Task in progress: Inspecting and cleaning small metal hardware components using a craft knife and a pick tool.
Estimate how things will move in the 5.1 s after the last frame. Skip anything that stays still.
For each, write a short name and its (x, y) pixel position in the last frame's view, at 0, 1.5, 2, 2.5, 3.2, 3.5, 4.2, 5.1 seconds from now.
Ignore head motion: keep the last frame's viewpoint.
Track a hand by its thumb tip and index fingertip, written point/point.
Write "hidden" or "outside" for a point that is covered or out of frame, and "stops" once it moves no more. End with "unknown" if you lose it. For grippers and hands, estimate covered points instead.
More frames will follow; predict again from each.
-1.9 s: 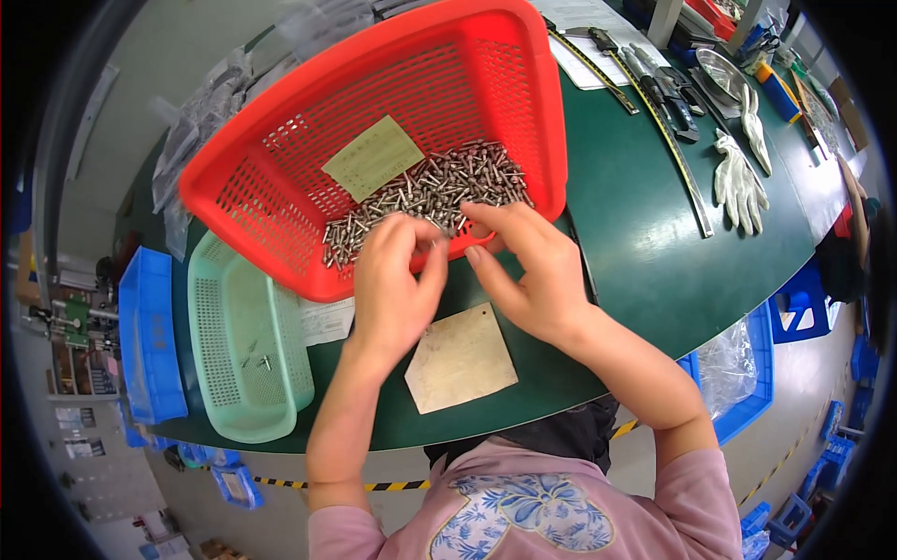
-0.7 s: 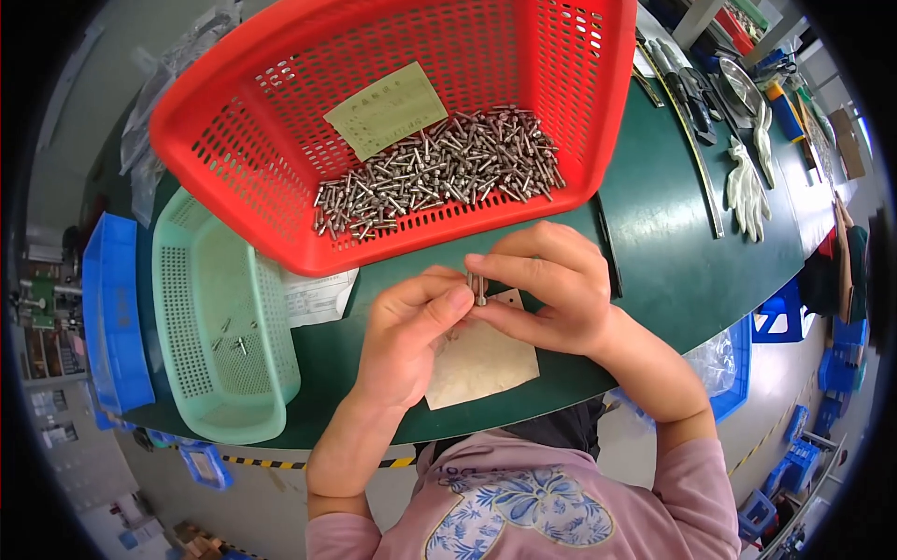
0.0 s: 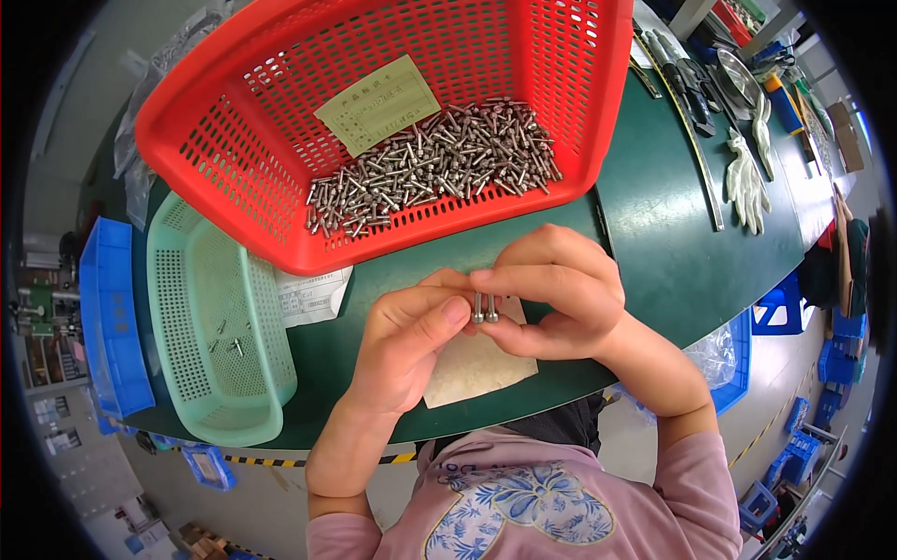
first pair of small steel screws: (484, 308) (490, 307) (482, 316) (473, 320) (474, 317) (479, 317) (481, 307) (462, 297)
left hand: (451, 306)/(485, 314) (452, 306)/(486, 313) (458, 314)/(468, 282) (463, 316)/(478, 294) (469, 316)/(476, 296) (465, 316)/(477, 297) (476, 326)/(482, 313) (469, 318)/(457, 314)
right hand: (481, 312)/(486, 275) (480, 322)/(479, 275) (478, 337)/(468, 303) (483, 341)/(462, 308) (481, 338)/(462, 308) (479, 341)/(462, 308) (483, 305)/(474, 277) (486, 312)/(482, 291)

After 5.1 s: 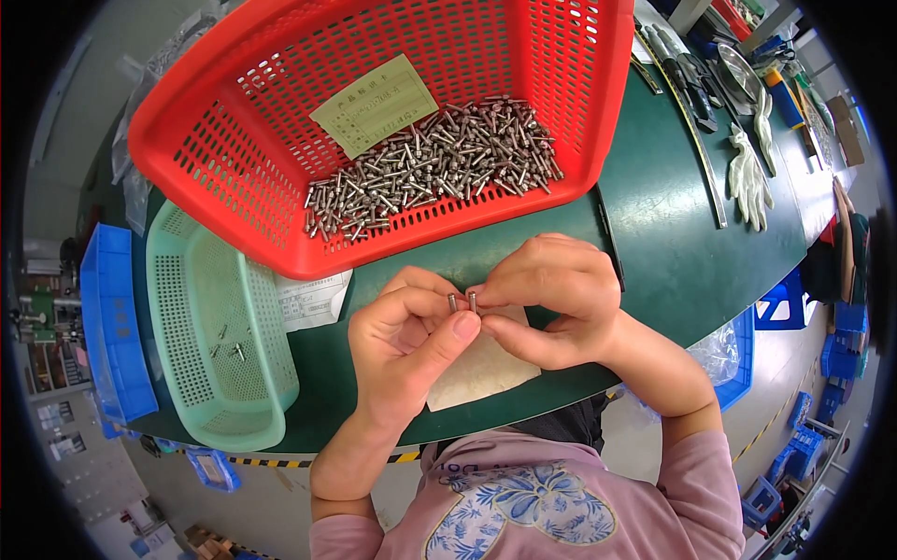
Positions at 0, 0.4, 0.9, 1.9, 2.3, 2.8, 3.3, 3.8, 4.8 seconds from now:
first pair of small steel screws: (462, 302) (467, 307) (468, 309) (485, 302) (254, 340) (249, 360) (245, 377) stops
left hand: (470, 321)/(458, 317) (477, 327)/(462, 319) (479, 327)/(466, 316) (491, 310)/(481, 303) (260, 349)/(252, 353) (328, 294)/(315, 278) (356, 180)/(347, 184) (363, 164)/(359, 169) (483, 327)/(467, 316)
right hand: (487, 316)/(483, 295) (492, 310)/(481, 292) (491, 309)/(481, 292) (505, 298)/(503, 298) (495, 302)/(498, 305) (476, 335)/(513, 326) (472, 331)/(510, 322) (466, 332)/(495, 328) (471, 326)/(475, 301)

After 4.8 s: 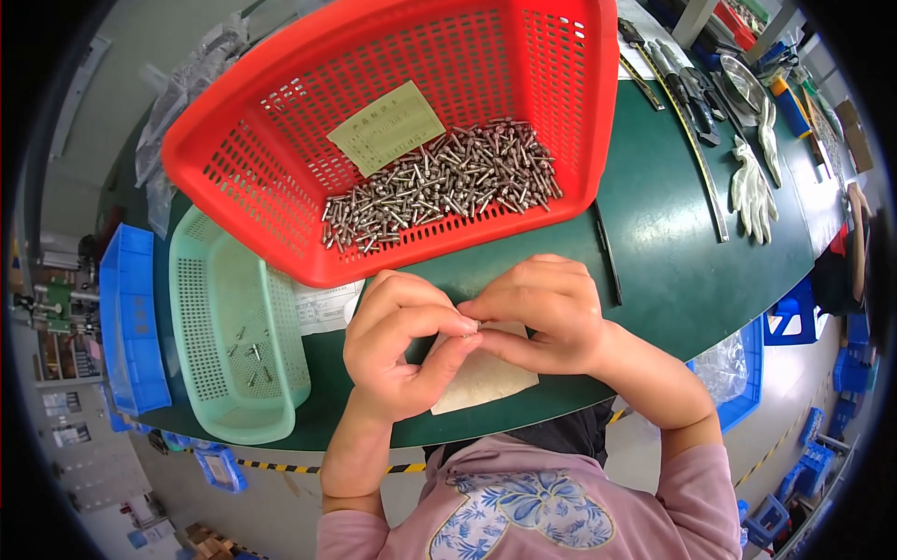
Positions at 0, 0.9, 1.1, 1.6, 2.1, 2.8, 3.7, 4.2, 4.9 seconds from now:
second pair of small steel screws: (472, 325) (478, 338) (479, 328) (476, 319) (475, 334) (477, 339) (480, 340) (478, 344) (464, 328)
left hand: (482, 334)/(465, 323) (473, 341)/(471, 328) (466, 339)/(470, 313) (469, 340)/(461, 294) (471, 354)/(465, 315) (464, 342)/(458, 327) (455, 328)/(474, 310) (458, 326)/(478, 312) (455, 319)/(466, 297)
right hand: (472, 334)/(474, 310) (474, 340)/(479, 319) (479, 338)/(481, 321) (484, 343)/(485, 333) (485, 351)/(480, 338) (483, 353)/(483, 341) (490, 354)/(491, 358) (494, 361)/(487, 361) (482, 338)/(484, 324)

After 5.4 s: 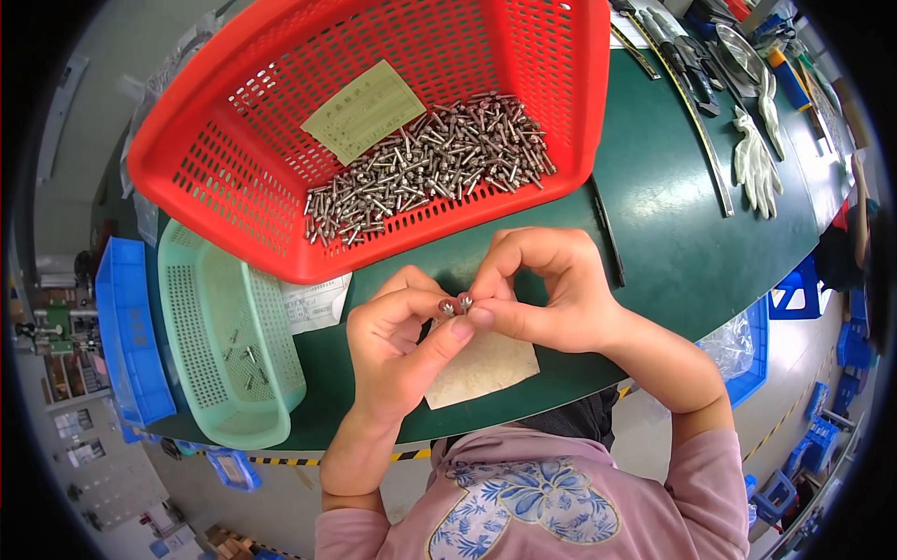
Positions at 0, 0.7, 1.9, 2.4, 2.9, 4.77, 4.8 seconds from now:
second pair of small steel screws: (455, 305) (476, 307) (476, 305) (439, 299) (456, 303) hidden hidden
left hand: (466, 324)/(460, 311) (480, 321)/(470, 314) (472, 309)/(458, 281) (448, 307)/(416, 296) (455, 324)/(437, 305) (245, 389)/(236, 386) (245, 391)/(237, 387)
right hand: (475, 315)/(484, 298) (482, 320)/(468, 286) (477, 284)/(452, 284) (479, 298)/(470, 284) (472, 295)/(475, 273) (487, 271)/(470, 267) (483, 273)/(467, 269)

